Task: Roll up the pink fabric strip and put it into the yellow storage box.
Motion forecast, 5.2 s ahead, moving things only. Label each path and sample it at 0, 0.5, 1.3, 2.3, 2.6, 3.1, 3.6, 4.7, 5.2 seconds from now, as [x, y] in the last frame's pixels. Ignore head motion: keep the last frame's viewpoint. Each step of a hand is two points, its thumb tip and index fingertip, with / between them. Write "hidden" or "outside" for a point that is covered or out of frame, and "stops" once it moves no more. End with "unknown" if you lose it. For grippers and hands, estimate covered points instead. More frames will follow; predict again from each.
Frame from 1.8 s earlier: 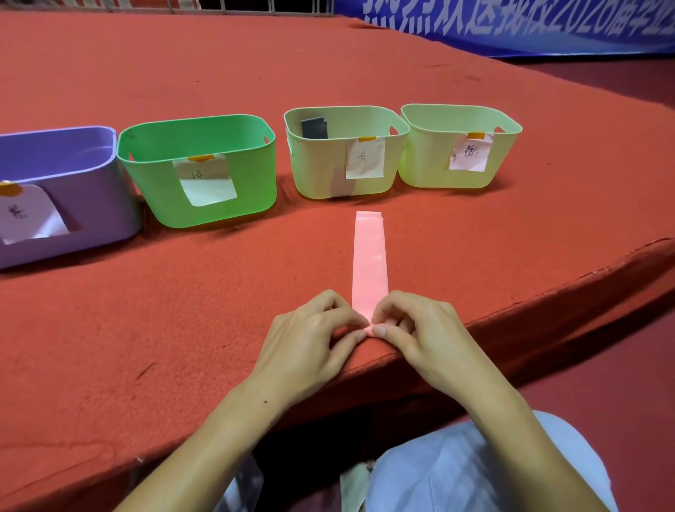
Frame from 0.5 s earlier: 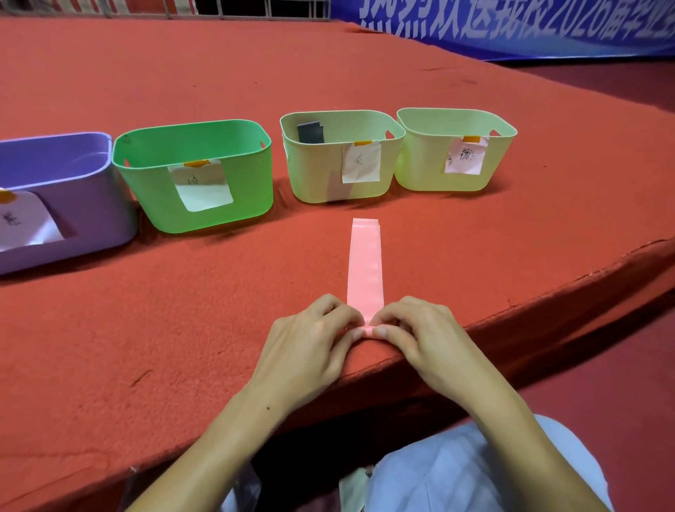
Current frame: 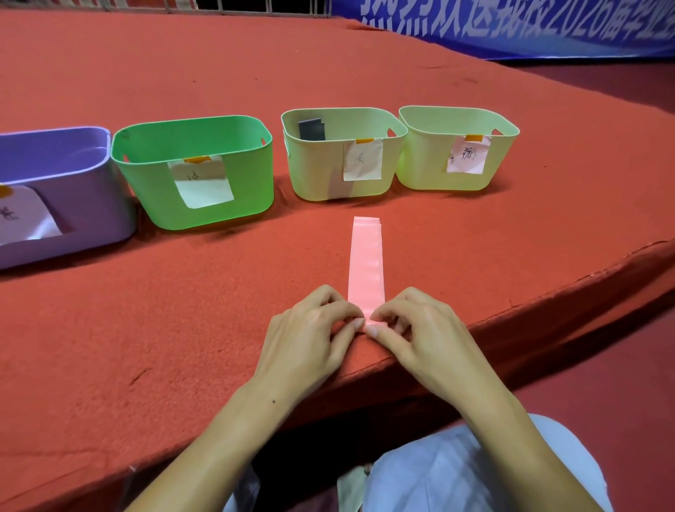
left hand: [361, 320]/[362, 318] [361, 323]/[358, 314] [364, 313]/[358, 310] [364, 311]/[362, 300] [367, 316]/[360, 306] [361, 315]/[360, 307] [366, 323]/[360, 309] [363, 306]/[359, 294] [369, 307]/[362, 296]
right hand: [371, 327]/[373, 321] [372, 320]/[374, 315] [376, 313]/[374, 311] [372, 321]/[373, 309] [371, 316]/[371, 306] [375, 319]/[377, 313] [373, 314]/[377, 314] [375, 305]/[377, 298] [377, 308]/[383, 297]

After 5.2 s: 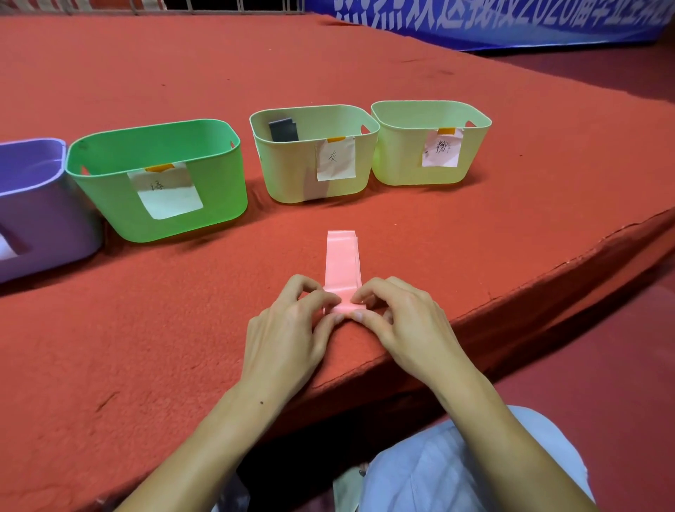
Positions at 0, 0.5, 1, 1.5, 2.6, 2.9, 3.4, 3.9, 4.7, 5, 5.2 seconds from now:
left hand: [344, 311]/[338, 299] [346, 306]/[337, 293] [344, 302]/[339, 286] [345, 290]/[337, 281] [339, 295]/[331, 287] [328, 242]/[325, 247] [350, 228]/[343, 229] [341, 238]/[341, 231] [339, 292]/[335, 279] [334, 296]/[336, 283] [335, 290]/[338, 276]
right hand: [353, 311]/[359, 299] [353, 301]/[353, 290] [352, 296]/[346, 284] [352, 293]/[352, 284] [352, 298]/[350, 291] [340, 304]/[349, 288] [342, 299]/[350, 288] [344, 298]/[349, 284] [344, 298]/[353, 272] [345, 296]/[349, 284] [342, 291]/[348, 283]

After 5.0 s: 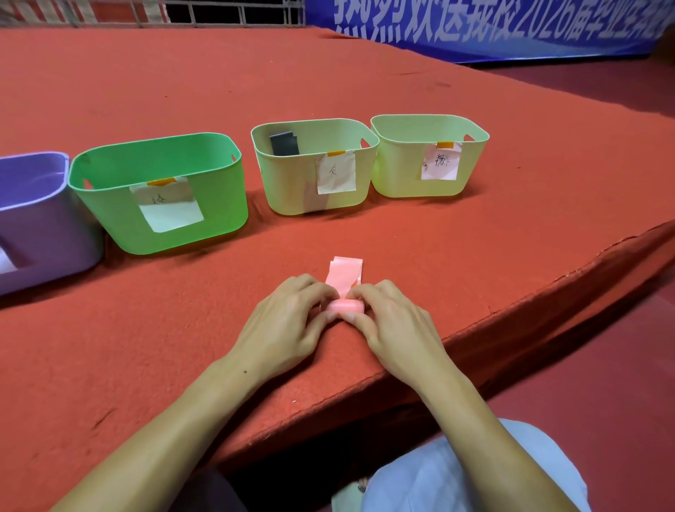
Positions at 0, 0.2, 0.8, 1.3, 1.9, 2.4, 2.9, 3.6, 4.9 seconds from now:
left hand: [335, 309]/[336, 296] [335, 304]/[339, 290] [338, 301]/[336, 284] [341, 303]/[339, 286] [342, 303]/[342, 292] [342, 306]/[342, 291] [344, 289]/[347, 275] [344, 289]/[341, 273] [345, 279]/[344, 250]
right hand: [346, 310]/[350, 298] [342, 306]/[349, 297] [346, 311]/[351, 291] [350, 304]/[351, 287] [353, 300]/[356, 292] [357, 294]/[356, 285] [353, 298]/[355, 280] [359, 284]/[358, 274] [351, 275]/[354, 267]

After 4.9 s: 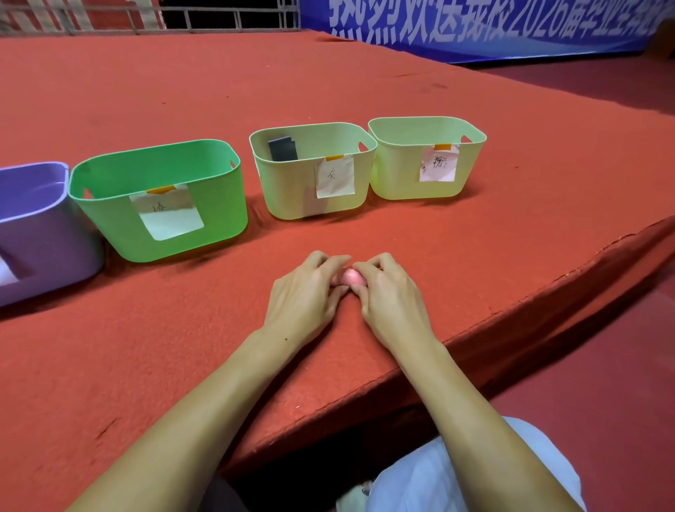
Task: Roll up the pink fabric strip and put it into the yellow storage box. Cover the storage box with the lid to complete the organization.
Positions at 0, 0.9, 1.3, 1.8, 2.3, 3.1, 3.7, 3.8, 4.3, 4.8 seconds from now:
pink fabric strip: [351, 278] [352, 268] [350, 265] [361, 262] [405, 163] [411, 138] hidden hidden hidden hidden
left hand: [346, 283]/[345, 254] [343, 278]/[348, 247] [346, 271]/[350, 253] [339, 268]/[350, 248] [393, 171]/[391, 153] [408, 138]/[404, 128] [341, 101]/[338, 109] [291, 98]/[284, 110] outside outside
right hand: [353, 279]/[355, 270] [352, 275]/[358, 261] [354, 272]/[361, 262] [360, 268]/[361, 246] [405, 174]/[407, 152] [412, 137]/[417, 132] [366, 103]/[361, 100] [328, 100]/[321, 95] outside outside

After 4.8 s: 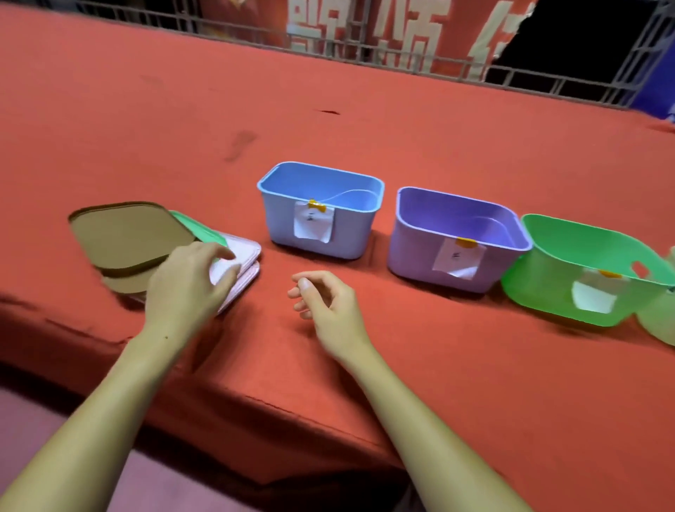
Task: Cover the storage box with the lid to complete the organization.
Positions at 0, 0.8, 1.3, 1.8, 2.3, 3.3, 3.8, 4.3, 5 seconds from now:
brown plastic lid: [127, 234] [189, 252] [338, 240] [553, 233] outside outside outside outside outside
left hand: [235, 269]/[229, 262] [260, 272]/[252, 257] [330, 223]/[318, 221] [482, 237]/[450, 186] outside outside outside outside outside
right hand: [306, 284]/[296, 282] [271, 274]/[262, 256] [334, 245]/[342, 237] [588, 249]/[595, 254] outside outside outside outside outside

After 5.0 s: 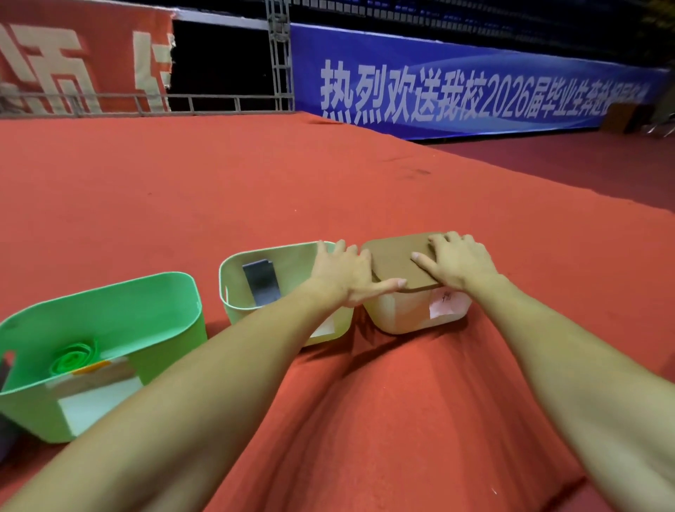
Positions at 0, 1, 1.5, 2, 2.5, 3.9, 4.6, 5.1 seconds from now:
brown plastic lid: hidden hidden hidden hidden outside [286, 264] [281, 268] [289, 276]
right hand: [416, 254]/[434, 243] outside unknown

